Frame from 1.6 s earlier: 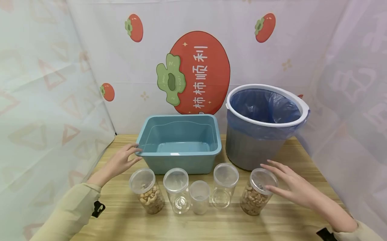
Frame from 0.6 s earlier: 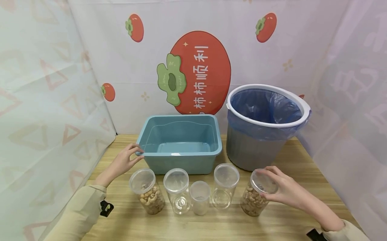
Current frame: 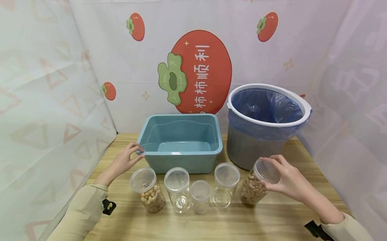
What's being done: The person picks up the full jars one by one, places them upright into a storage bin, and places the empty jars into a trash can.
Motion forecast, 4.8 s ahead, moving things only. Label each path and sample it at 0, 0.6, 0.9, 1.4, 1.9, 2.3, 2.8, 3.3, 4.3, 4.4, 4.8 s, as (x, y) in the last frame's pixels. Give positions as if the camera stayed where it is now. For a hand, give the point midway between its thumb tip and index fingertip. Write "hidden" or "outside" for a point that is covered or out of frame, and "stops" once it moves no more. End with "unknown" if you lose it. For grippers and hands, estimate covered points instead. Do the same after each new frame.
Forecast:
clear lidded jar of nuts: (259, 181) (265, 164) (264, 154) (253, 138) (231, 126) (215, 119) (203, 124) (204, 132) (204, 139) stops
right hand: (263, 172) (268, 151) (268, 140) (255, 120) (230, 105) (212, 100) (199, 107) (199, 119) (199, 133) (199, 133) (200, 137)

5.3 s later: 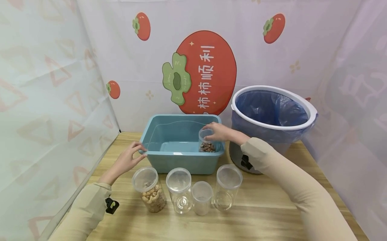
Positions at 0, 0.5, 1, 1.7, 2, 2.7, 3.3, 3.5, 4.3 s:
right hand: (203, 135) (204, 135) (194, 148) (167, 167) (155, 173) (140, 177) (138, 181) (138, 183) (142, 170)

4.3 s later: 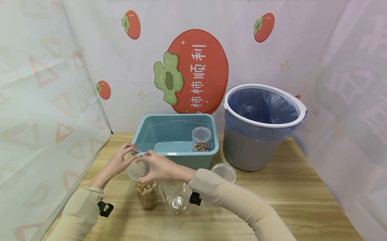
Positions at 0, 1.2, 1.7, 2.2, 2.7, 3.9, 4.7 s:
clear lidded jar of nuts: (144, 185) (152, 157) (158, 138) (168, 124) (173, 131) (178, 141) (179, 143)
right hand: (135, 173) (145, 138) (154, 114) (162, 103) (165, 113) (171, 136) (174, 141)

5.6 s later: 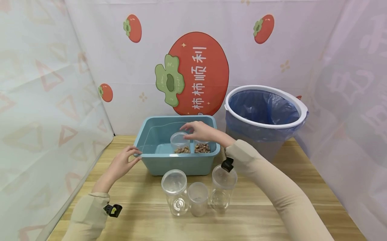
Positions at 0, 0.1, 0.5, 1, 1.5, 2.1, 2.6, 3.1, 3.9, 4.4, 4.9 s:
empty clear lidded jar: (177, 193) (177, 193) (177, 193) (177, 193) (177, 193) (177, 192) (174, 190) (169, 180) (165, 161) (168, 144) (180, 130)
left hand: (140, 157) (139, 157) (146, 162) (166, 175) (177, 187) (180, 188) (177, 184) (170, 172) (160, 155) (154, 140) (163, 122)
right hand: (182, 135) (186, 135) (206, 134) (241, 130) (273, 126) (280, 130) stops

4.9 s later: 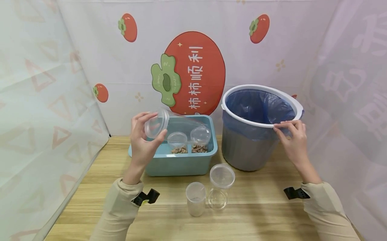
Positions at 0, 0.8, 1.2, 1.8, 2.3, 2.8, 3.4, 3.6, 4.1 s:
empty clear lidded jar: (178, 130) (203, 97) (220, 92) (234, 98) (240, 104) (240, 117) hidden hidden hidden
left hand: (161, 123) (186, 90) (209, 82) (230, 87) (240, 94) (232, 112) (228, 139) (224, 148) (211, 166)

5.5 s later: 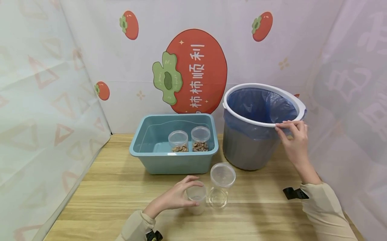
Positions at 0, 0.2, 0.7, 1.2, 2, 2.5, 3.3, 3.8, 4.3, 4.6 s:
small frosted plastic jar: (197, 198) (197, 198) (196, 196) (192, 186) (184, 162) (189, 142) (203, 114) (216, 99) (228, 94) (234, 95)
left hand: (202, 196) (201, 197) (200, 192) (195, 181) (180, 156) (181, 139) (195, 109) (210, 93) (226, 88) (233, 89)

